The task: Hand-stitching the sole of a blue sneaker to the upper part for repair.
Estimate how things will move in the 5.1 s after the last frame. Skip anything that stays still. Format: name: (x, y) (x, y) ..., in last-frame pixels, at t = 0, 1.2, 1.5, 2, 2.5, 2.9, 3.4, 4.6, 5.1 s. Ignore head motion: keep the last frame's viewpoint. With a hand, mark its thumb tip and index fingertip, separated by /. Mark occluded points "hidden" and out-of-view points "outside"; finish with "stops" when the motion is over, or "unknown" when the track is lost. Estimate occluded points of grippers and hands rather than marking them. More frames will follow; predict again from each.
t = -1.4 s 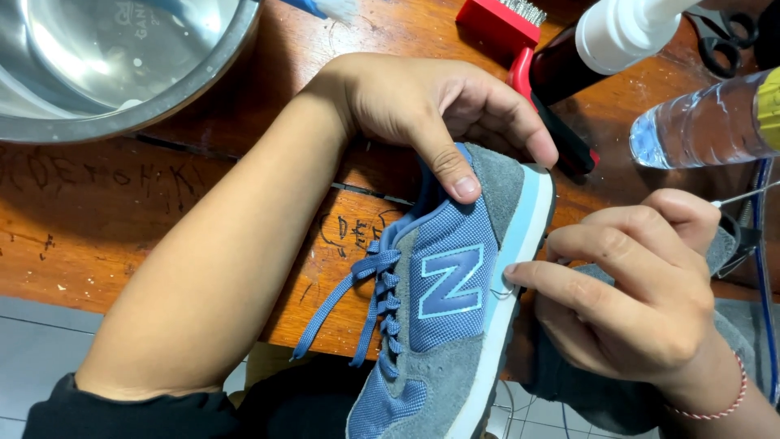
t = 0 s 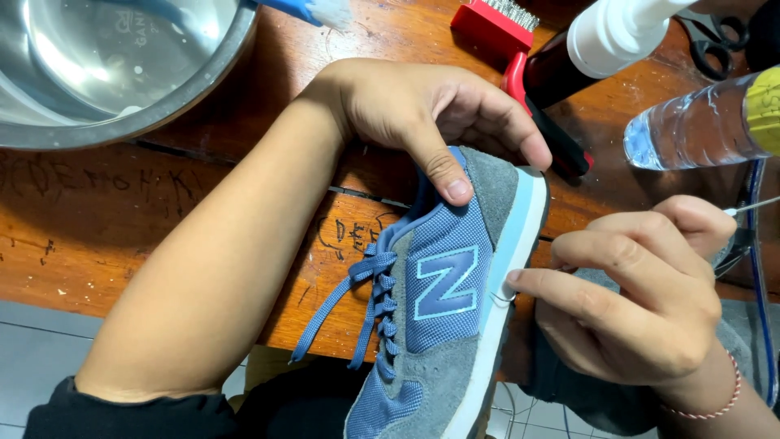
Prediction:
white-handled metal hook tool: (729, 213) (722, 215) (723, 217) (720, 214) (691, 203) (676, 204) stops
right hand: (541, 284)/(511, 274) (535, 275)/(507, 276) (540, 280)/(507, 279) (538, 280)/(508, 276) (529, 274)/(505, 271) (532, 266)/(505, 266) stops

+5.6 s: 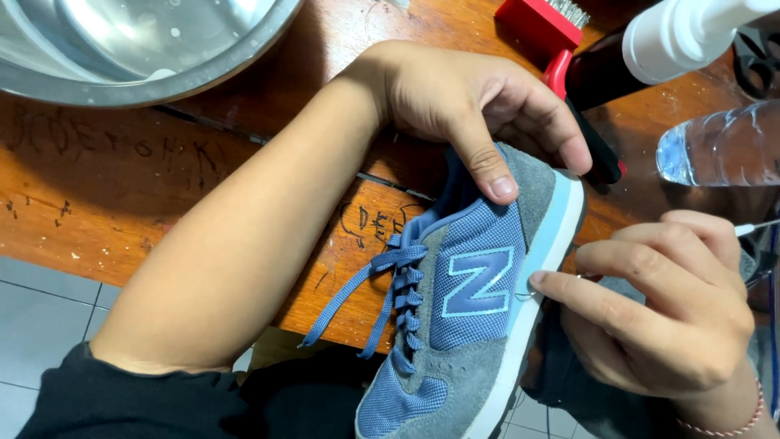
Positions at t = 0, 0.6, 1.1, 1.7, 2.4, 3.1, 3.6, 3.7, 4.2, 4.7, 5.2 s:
white-handled metal hook tool: (742, 229) (757, 228) (765, 231) (769, 231) (769, 229) outside outside outside outside (779, 243) outside
right hand: (567, 284)/(534, 280) (567, 284)/(536, 273) (568, 279)/(537, 275) (576, 284)/(536, 277) (578, 281)/(539, 279) (595, 274)/(550, 271) (580, 282)/(544, 277) (577, 282)/(540, 281) (577, 286)/(540, 280) (580, 281)/(540, 284) (585, 279)/(544, 286)

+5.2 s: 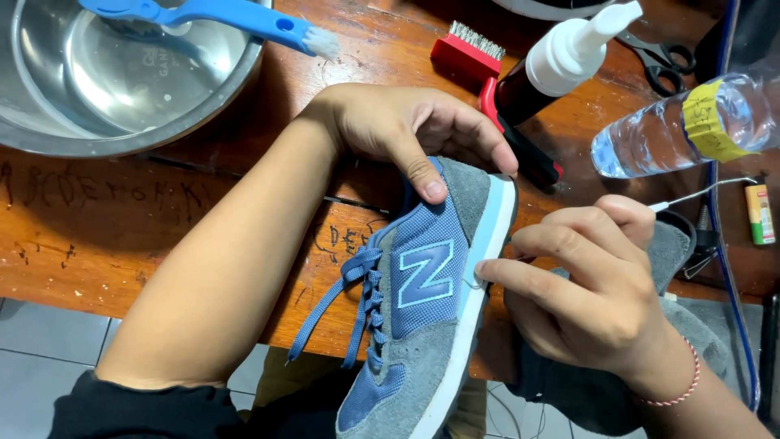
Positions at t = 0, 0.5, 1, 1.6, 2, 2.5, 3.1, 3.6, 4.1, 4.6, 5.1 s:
white-handled metal hook tool: (658, 207) (635, 194) (643, 190) (641, 208) (656, 207) (646, 207) (650, 207) (647, 201) (640, 200) (644, 200) (628, 206)
right hand: (511, 261)/(482, 272) (514, 262)/(481, 274) (522, 262)/(486, 273) (516, 285)/(479, 290) (514, 266)/(483, 277) (508, 279)/(481, 282) (504, 279)/(482, 281) (499, 277)/(483, 275) (502, 276)/(486, 271) (500, 275)/(485, 270) (508, 290)/(477, 294)

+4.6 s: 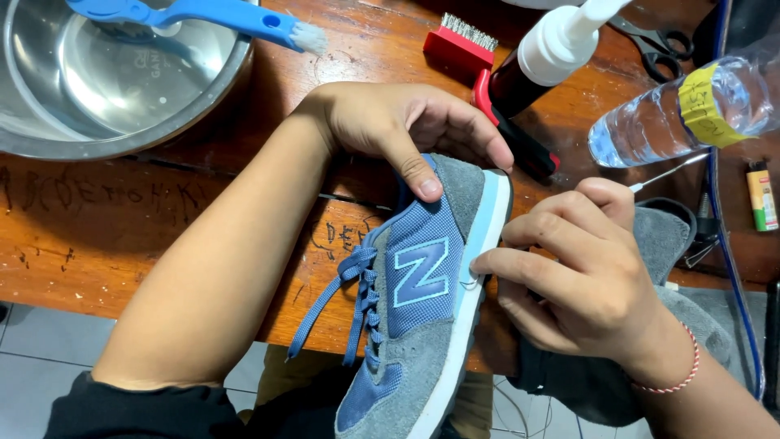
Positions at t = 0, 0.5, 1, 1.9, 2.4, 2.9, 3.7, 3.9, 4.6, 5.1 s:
white-handled metal hook tool: (635, 188) (619, 194) (626, 195) (630, 193) (633, 191) (628, 189) (637, 193) (639, 190) (624, 190) (620, 191)
right hand: (493, 268)/(478, 263) (501, 283)/(471, 287) (501, 281)/(473, 287) (499, 278)/(473, 284) (495, 269)/(476, 274) (496, 272)/(477, 273) (496, 266)/(478, 271) (495, 264)/(478, 267) stops

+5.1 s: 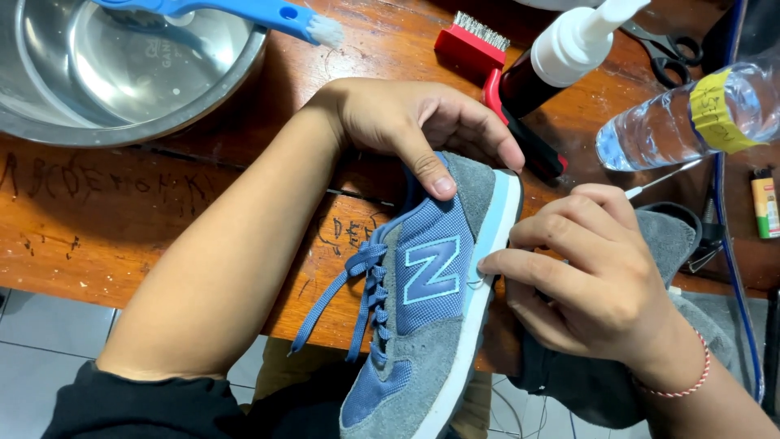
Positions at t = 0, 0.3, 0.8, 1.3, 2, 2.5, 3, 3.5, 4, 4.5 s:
white-handled metal hook tool: (633, 193) (633, 194) (634, 194) (636, 195) (647, 193) (644, 196) (662, 199) (663, 194) (649, 195) (661, 193)
right hand: (503, 267)/(488, 262) (502, 266)/(487, 264) (501, 267)/(486, 262) (502, 267)/(487, 262) (503, 263)/(489, 258) (504, 263)/(487, 265) (511, 258)/(492, 256) (514, 251)/(493, 250) (509, 260)/(487, 259) (514, 254)/(489, 257)

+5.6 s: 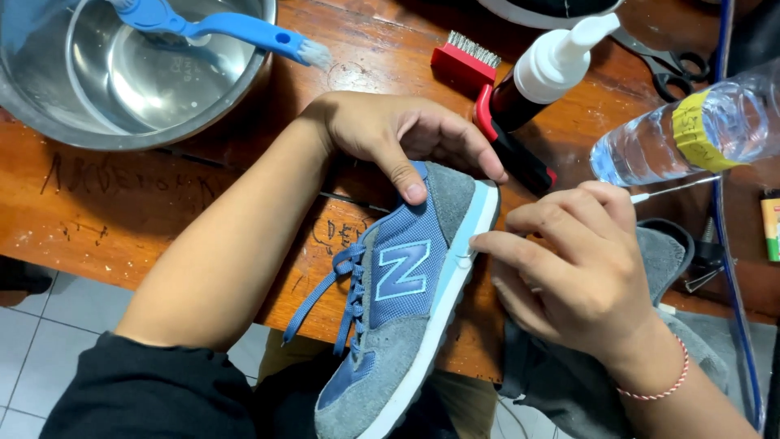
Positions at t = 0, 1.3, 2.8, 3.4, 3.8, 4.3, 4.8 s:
blue and grey sneaker: (401, 284) (377, 261) (455, 241) (456, 271) (473, 283) (478, 266) (473, 254)
white-handled metal hook tool: (639, 199) (758, 241) outside (771, 223) outside (744, 177) (712, 181)
left hand: (416, 203)/(499, 174) (402, 322)/(386, 313) (458, 226)/(439, 220) (475, 205)/(434, 172) (518, 218)/(529, 158) (494, 226)/(532, 152) (488, 223)/(532, 151)
right hand: (490, 245)/(480, 238) (583, 252)/(559, 243) (641, 249)/(609, 234) (595, 239)/(584, 232) (580, 228)/(584, 223) (568, 230)/(559, 219) (541, 226)/(536, 223)

